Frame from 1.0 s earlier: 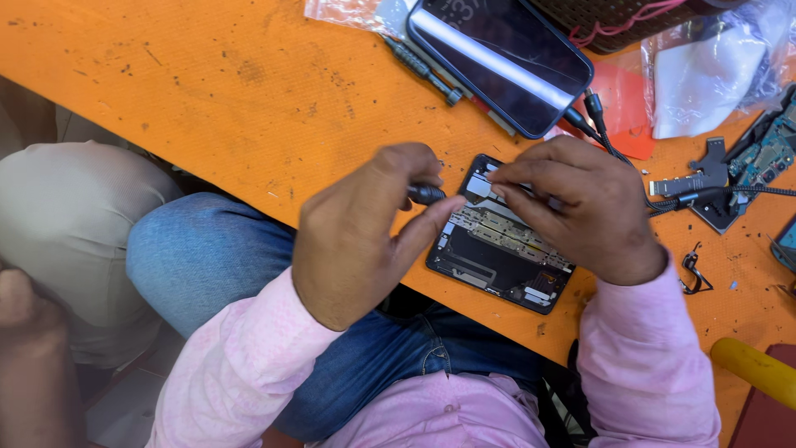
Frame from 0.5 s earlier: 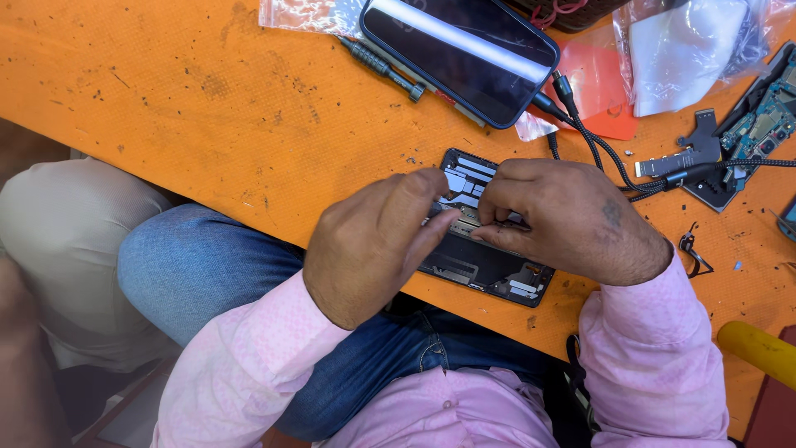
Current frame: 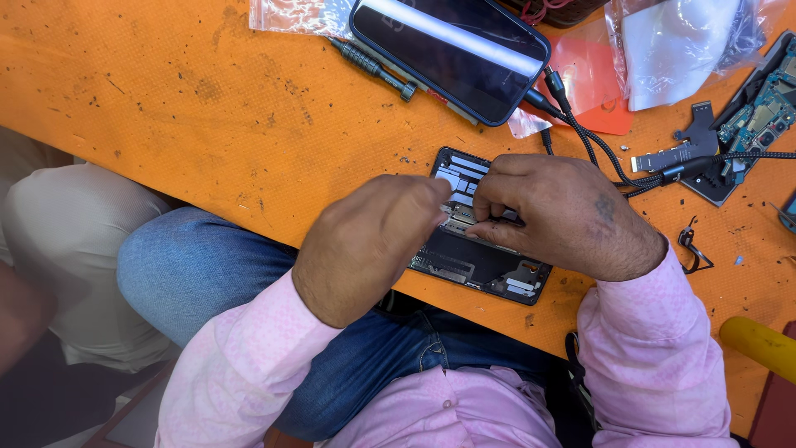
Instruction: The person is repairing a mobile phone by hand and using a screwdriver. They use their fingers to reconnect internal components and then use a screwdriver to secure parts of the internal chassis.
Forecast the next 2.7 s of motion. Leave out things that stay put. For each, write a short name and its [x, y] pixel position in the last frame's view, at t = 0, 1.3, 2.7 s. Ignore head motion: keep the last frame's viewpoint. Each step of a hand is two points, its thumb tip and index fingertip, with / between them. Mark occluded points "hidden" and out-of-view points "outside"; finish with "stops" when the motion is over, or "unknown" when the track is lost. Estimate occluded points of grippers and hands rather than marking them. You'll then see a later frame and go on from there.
left hand: [440, 226]/[445, 194] [443, 233]/[451, 205] [386, 171]/[325, 142]
right hand: [479, 239]/[486, 213] [470, 240]/[478, 211] [424, 189]/[429, 171]

